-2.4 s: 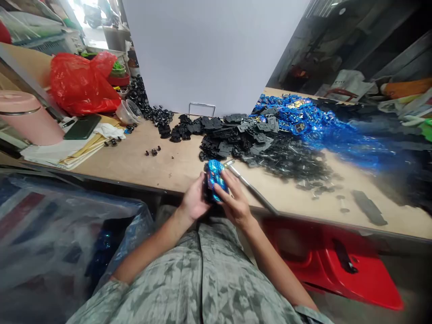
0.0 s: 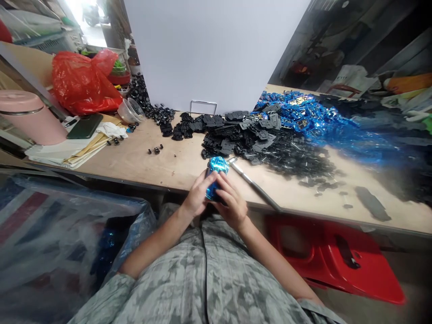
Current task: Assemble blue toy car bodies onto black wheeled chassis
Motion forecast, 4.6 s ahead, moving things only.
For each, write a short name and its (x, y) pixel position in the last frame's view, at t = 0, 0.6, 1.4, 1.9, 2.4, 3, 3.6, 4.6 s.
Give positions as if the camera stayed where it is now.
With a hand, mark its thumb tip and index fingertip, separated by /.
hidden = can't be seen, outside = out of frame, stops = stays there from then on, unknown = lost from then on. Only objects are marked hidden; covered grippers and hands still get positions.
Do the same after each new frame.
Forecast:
shiny blue toy car body: (216, 177) (223, 187) (222, 186) (215, 186) (211, 184) (215, 182) (214, 182) (210, 181)
black wheeled toy car chassis: hidden hidden hidden (216, 181) (210, 181) (214, 179) (214, 179) (207, 177)
left hand: (218, 171)/(220, 170) (212, 171)/(223, 175) (215, 175)/(225, 178) (217, 195)/(221, 184) (214, 186)/(212, 180) (214, 181)/(210, 178) (215, 180)/(210, 178) (213, 180)/(207, 171)
right hand: (210, 201)/(214, 190) (214, 217)/(230, 168) (214, 215)/(230, 168) (219, 190)/(221, 168) (217, 189)/(217, 180) (217, 189)/(216, 180) (218, 187)/(213, 178) (215, 187)/(204, 175)

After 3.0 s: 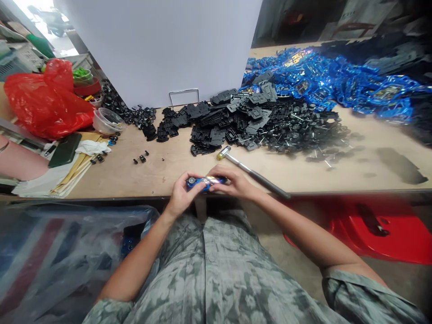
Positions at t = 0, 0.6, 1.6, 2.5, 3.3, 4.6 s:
left hand: (205, 183)/(202, 179) (206, 181)/(201, 179) (205, 181)/(196, 172) (202, 173)/(202, 167) (211, 182)/(211, 173) (214, 184)/(216, 173)
right hand: (208, 192)/(208, 181) (209, 190)/(203, 180) (206, 189)/(192, 178) (220, 186)/(210, 185) (215, 180)/(214, 172) (222, 180)/(216, 181)

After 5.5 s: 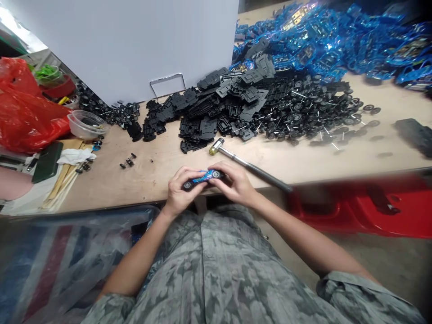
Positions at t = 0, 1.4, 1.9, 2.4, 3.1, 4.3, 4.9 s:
shiny blue toy car body: (203, 178) (199, 184) (183, 169) (181, 174) (183, 169) (246, 137) (252, 139)
black wheeled toy car chassis: (203, 182) (201, 189) (188, 161) (185, 172) (192, 160) (196, 176) (196, 175)
left hand: (205, 183)/(205, 174) (193, 176)/(207, 172) (180, 157)/(199, 154) (173, 163)/(190, 159) (172, 163)/(181, 158) (186, 183)/(185, 174) (184, 171)/(184, 169)
right hand: (210, 179)/(208, 172) (208, 182)/(201, 171) (204, 190)/(189, 179) (207, 186)/(193, 179) (207, 173)/(202, 163) (246, 153)/(248, 141) (201, 191)/(201, 171)

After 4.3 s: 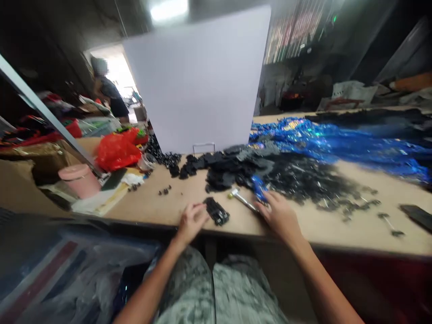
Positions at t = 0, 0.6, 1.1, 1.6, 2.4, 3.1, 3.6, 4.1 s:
shiny blue toy car body: (259, 189) (264, 192) (264, 192) (264, 192) (264, 192) (224, 211) (222, 208) (211, 214)
black wheeled toy car chassis: (217, 212) (217, 211) (214, 212) (212, 211) (209, 217) (196, 213) (196, 214) (204, 218)
left hand: (208, 216)/(208, 208) (208, 206)/(208, 204) (207, 206)/(207, 203) (201, 202)/(216, 201) (202, 204)/(216, 207) (186, 203)/(201, 200) (187, 205)/(201, 201) (198, 205)/(216, 203)
right hand: (259, 200)/(261, 193) (220, 226)/(222, 209) (213, 224)/(218, 206) (212, 225)/(218, 204) (262, 195)/(262, 194) (231, 214)/(231, 209) (229, 221)/(219, 215) (222, 239)/(211, 230)

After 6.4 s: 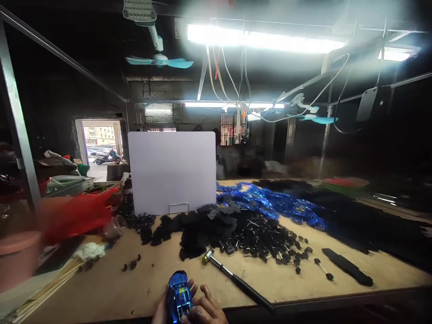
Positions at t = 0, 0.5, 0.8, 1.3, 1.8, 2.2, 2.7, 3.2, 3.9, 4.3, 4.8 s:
shiny blue toy car body: (180, 296) (185, 299) (196, 280) (210, 278) (186, 298) (179, 297) (184, 296) (183, 297) (177, 295) (177, 294) (181, 292)
black wheeled toy car chassis: (171, 299) (178, 296) (182, 295) (188, 292) (178, 309) (173, 308) (180, 308) (178, 307) (173, 303) (175, 303) (178, 304)
right hand: (186, 318)/(185, 320) outside outside/(188, 314) (222, 306)/(211, 297) outside outside outside outside outside outside outside/(179, 322)

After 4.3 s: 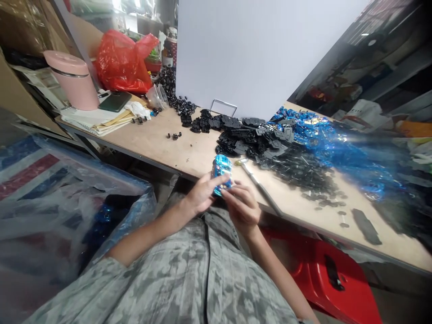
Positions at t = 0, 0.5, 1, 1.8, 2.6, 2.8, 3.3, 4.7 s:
black wheeled toy car chassis: (213, 176) (215, 178) hidden hidden (220, 173) (220, 172) (226, 170) (225, 169)
left hand: (233, 175)/(234, 174) (212, 164)/(231, 169) (233, 177)/(231, 177) (234, 179)/(230, 177) (222, 183)/(224, 174) (224, 178)/(223, 173) stops
right hand: (227, 198)/(221, 194) (228, 195)/(225, 191) (228, 201)/(223, 196) (227, 201)/(223, 196) (225, 181)/(225, 173) (226, 182)/(225, 173) (229, 177)/(228, 171) (229, 176)/(225, 169)

